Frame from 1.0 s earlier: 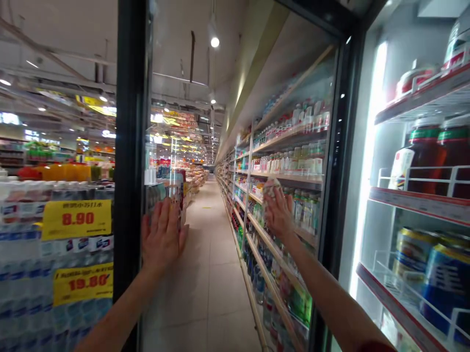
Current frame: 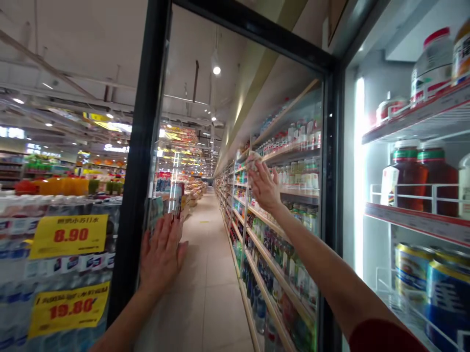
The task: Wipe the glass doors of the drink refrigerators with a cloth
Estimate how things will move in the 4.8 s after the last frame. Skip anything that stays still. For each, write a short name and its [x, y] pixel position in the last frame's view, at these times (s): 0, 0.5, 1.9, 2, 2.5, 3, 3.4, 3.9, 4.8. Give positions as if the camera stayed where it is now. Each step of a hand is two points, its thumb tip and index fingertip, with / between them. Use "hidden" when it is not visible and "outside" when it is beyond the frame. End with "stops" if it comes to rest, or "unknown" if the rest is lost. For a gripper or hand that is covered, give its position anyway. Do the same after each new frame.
small pale cloth: [254, 164] [218, 173] [193, 189] [228, 161] [263, 177] [298, 209] [307, 224] [299, 227] [285, 220]
right hand: [257, 183]/[252, 170] [223, 190]/[215, 178] [201, 207]/[190, 193] [226, 188]/[223, 173] [249, 195]/[251, 180] [284, 216]/[290, 202] [292, 233]/[298, 220] [284, 241]/[290, 226] [271, 239]/[276, 223]

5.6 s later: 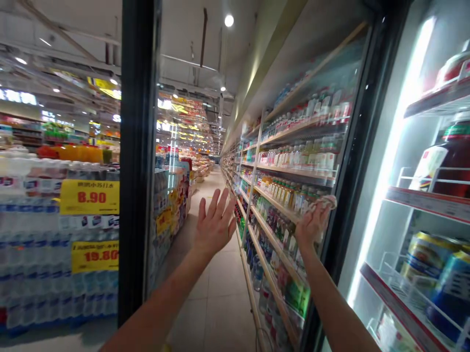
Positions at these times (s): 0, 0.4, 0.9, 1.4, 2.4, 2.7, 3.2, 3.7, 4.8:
small pale cloth: [322, 207] [302, 191] [318, 190] [315, 185] [319, 199] [271, 201] [267, 204] [263, 193] [252, 173]
left hand: [234, 218]/[237, 197] [235, 217]/[236, 197] [235, 217]/[237, 197] [220, 210]/[218, 188] [212, 205]/[208, 184] [212, 206]/[209, 183] [212, 206]/[208, 184] [210, 206]/[208, 185] [252, 200]/[257, 178]
right hand: [305, 213]/[315, 201] [286, 206]/[291, 192] [305, 197]/[313, 185] [300, 193]/[308, 179] [301, 208]/[309, 196] [264, 221]/[264, 206] [260, 224]/[261, 209] [256, 212]/[255, 197] [254, 204]/[261, 182]

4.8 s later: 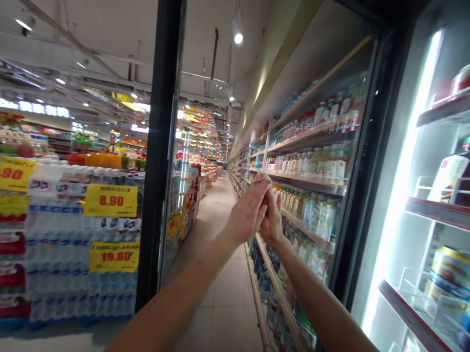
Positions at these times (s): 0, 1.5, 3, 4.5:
small pale cloth: [261, 182] [202, 170] [238, 188] [255, 184]
left hand: [262, 209]/[267, 187] [216, 195]/[213, 173] [235, 211]/[247, 195] [249, 205]/[263, 191]

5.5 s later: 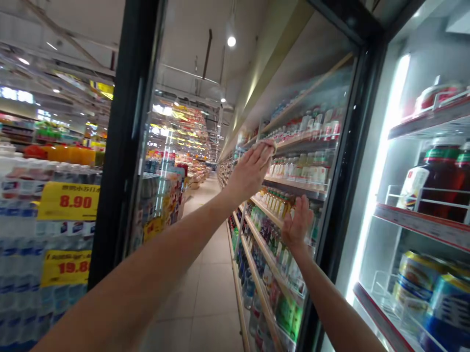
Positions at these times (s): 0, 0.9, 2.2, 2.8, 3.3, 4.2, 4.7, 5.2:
small pale cloth: [266, 149] [263, 132] [208, 205] [207, 204] [221, 222] [218, 212] [207, 191] [171, 162]
black-framed glass refrigerator door: [231, 190] [232, 187] [239, 192] stops
left hand: [265, 177]/[274, 162] [264, 161]/[274, 144] [208, 224]/[217, 207] [211, 229]/[217, 211] [214, 244]/[225, 228] [214, 233]/[225, 217] [209, 215]/[220, 199] [195, 196]/[194, 174]
right hand: [289, 214]/[299, 198] [294, 213]/[305, 200] [290, 213]/[302, 200] [245, 212]/[253, 193] stops

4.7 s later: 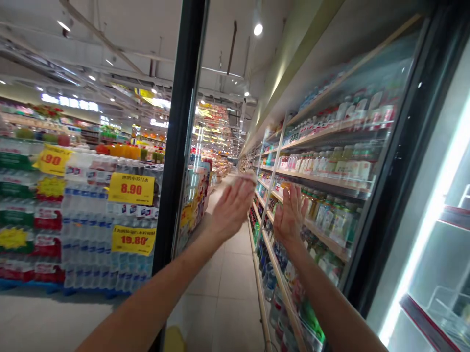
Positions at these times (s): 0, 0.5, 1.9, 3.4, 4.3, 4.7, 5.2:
small pale cloth: [243, 182] [214, 153] [280, 214] [298, 225] [293, 222] [292, 216] [276, 209]
black-framed glass refrigerator door: [275, 185] [275, 184] [270, 184] [269, 181] [264, 182] [267, 181] [268, 182]
left hand: [245, 205]/[255, 190] [232, 185]/[234, 165] [240, 225]/[239, 206] [248, 240]/[247, 220] [246, 238]/[246, 219] stops
right hand: [278, 206]/[285, 187] [280, 206]/[286, 188] [274, 233]/[273, 217] [288, 240]/[292, 225] [285, 238]/[288, 222] [285, 235]/[288, 218] [276, 227]/[275, 211]

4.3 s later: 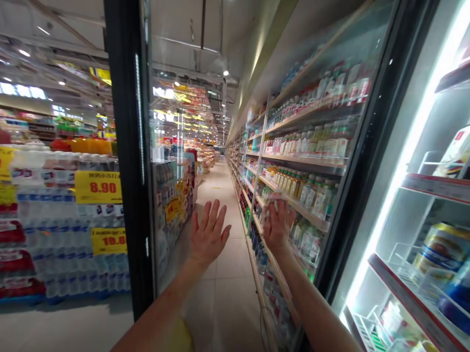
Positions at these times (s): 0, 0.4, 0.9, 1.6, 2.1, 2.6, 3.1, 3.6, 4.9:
small pale cloth: [275, 203] [274, 198] [258, 193] [305, 177] [292, 165] [284, 151] [176, 248] [166, 197] [294, 182]
black-framed glass refrigerator door: [244, 165] [247, 164] [248, 166] [250, 167] [253, 167] [256, 168] [255, 171] [256, 170] hidden
left hand: [229, 224]/[226, 206] [228, 225]/[226, 206] [227, 225]/[226, 206] [206, 219]/[196, 199] unknown
right hand: [269, 220]/[271, 204] [268, 217]/[270, 200] [259, 210]/[257, 195] [288, 191]/[300, 176] [275, 181]/[286, 165] [266, 169]/[275, 151] [187, 253]/[169, 249] [182, 215]/[164, 205] [285, 201]/[286, 185]

